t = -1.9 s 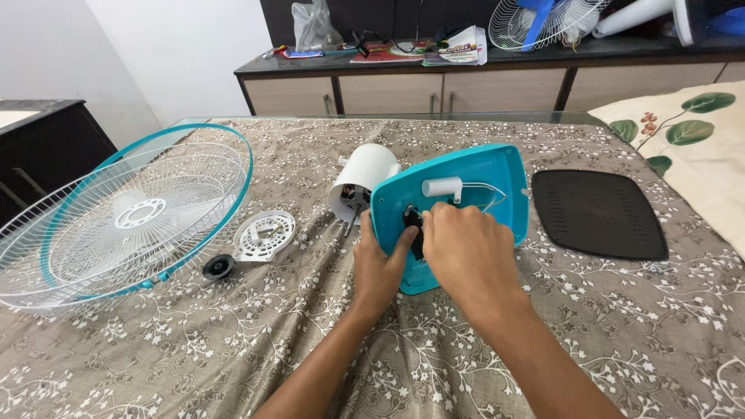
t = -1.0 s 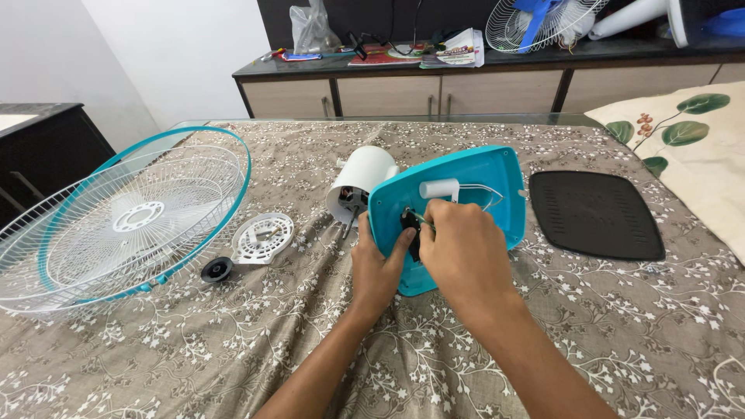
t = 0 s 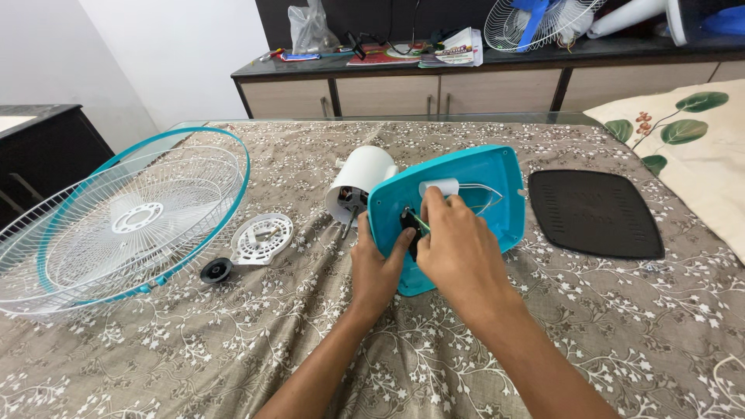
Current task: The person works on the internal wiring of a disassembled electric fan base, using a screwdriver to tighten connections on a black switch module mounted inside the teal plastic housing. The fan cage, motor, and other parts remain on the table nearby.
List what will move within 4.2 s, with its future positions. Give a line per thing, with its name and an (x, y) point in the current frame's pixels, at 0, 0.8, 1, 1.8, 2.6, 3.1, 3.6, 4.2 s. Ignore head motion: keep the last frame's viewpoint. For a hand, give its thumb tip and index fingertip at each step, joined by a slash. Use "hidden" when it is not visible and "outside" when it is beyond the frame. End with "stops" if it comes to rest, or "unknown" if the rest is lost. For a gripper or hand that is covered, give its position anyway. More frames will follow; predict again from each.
right hand: (427, 233)/(433, 216) (424, 220)/(433, 233) (422, 220)/(436, 237) (422, 219)/(430, 220) (430, 229)/(428, 213) (422, 223)/(433, 232) (425, 213)/(437, 228) (421, 225)/(434, 225)

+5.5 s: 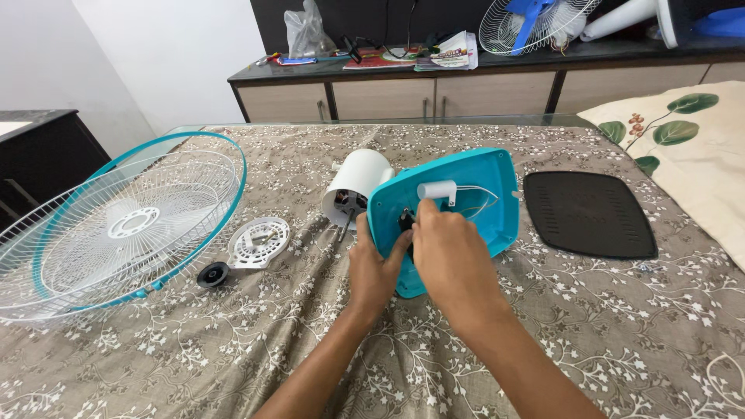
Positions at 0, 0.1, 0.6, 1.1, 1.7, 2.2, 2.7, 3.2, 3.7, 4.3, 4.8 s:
green-handled screwdriver: (413, 218) (419, 219) (437, 219) (440, 218) (543, 296) (504, 304) stops
left hand: (410, 233)/(383, 218) (413, 236)/(384, 221) (413, 235)/(386, 220) (389, 227)/(383, 219) (407, 244)/(398, 221) (394, 243)/(390, 225) (385, 241)/(385, 234) stops
right hand: (416, 227)/(426, 226) (419, 222)/(429, 223) (425, 218)/(434, 228) (434, 228)/(446, 220) (541, 261)/(554, 261) (486, 244)/(504, 223) (422, 264)/(422, 248) (417, 256)/(421, 246) (422, 254)/(419, 245) (421, 253)/(421, 242) (422, 256)/(425, 249)

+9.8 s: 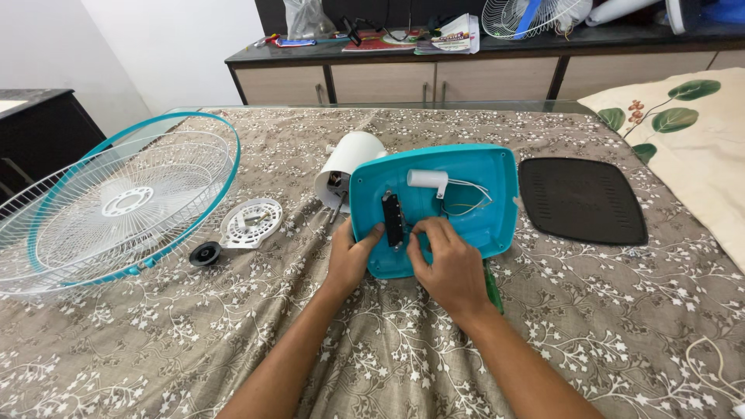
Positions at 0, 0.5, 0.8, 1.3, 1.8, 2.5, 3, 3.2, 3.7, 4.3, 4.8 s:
right hand: (412, 239)/(416, 231) (410, 239)/(416, 227) (409, 240)/(411, 229) (415, 238)/(417, 228) (408, 238)/(415, 235) (418, 236)/(418, 226) (420, 230)/(419, 227) (423, 226)/(423, 223) (428, 246)/(428, 241) (412, 232)/(412, 223) (417, 228)/(419, 225)

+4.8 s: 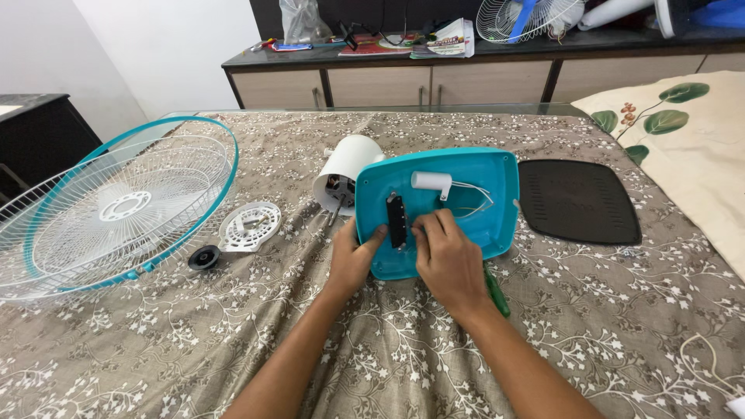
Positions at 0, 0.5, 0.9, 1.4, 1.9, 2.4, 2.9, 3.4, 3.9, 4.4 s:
right hand: (416, 229)/(419, 227) (414, 234)/(417, 232) (414, 234)/(418, 232) (409, 234)/(413, 225) (417, 235)/(417, 228) (413, 236)/(410, 223) (414, 239)/(410, 225) (420, 240)/(412, 227) (432, 239)/(412, 227) (429, 236)/(418, 225)

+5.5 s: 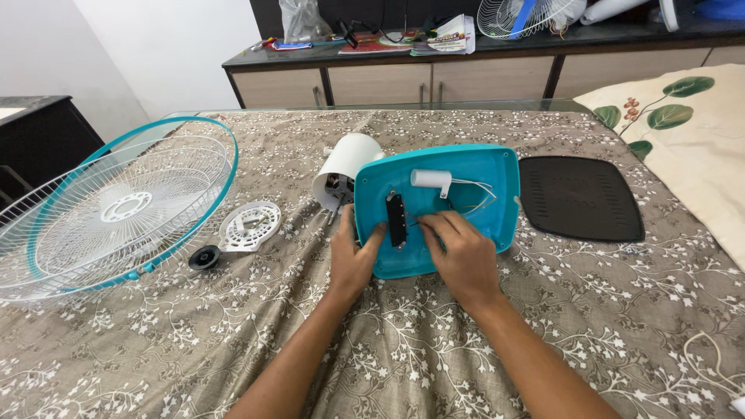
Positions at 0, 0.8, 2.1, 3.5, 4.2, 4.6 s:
left hand: (382, 224)/(370, 211) (396, 226)/(376, 206) (395, 237)/(389, 223) (398, 239)/(387, 223) stops
right hand: (422, 229)/(422, 221) (432, 248)/(424, 237) (423, 233)/(422, 226) (415, 236)/(416, 228) stops

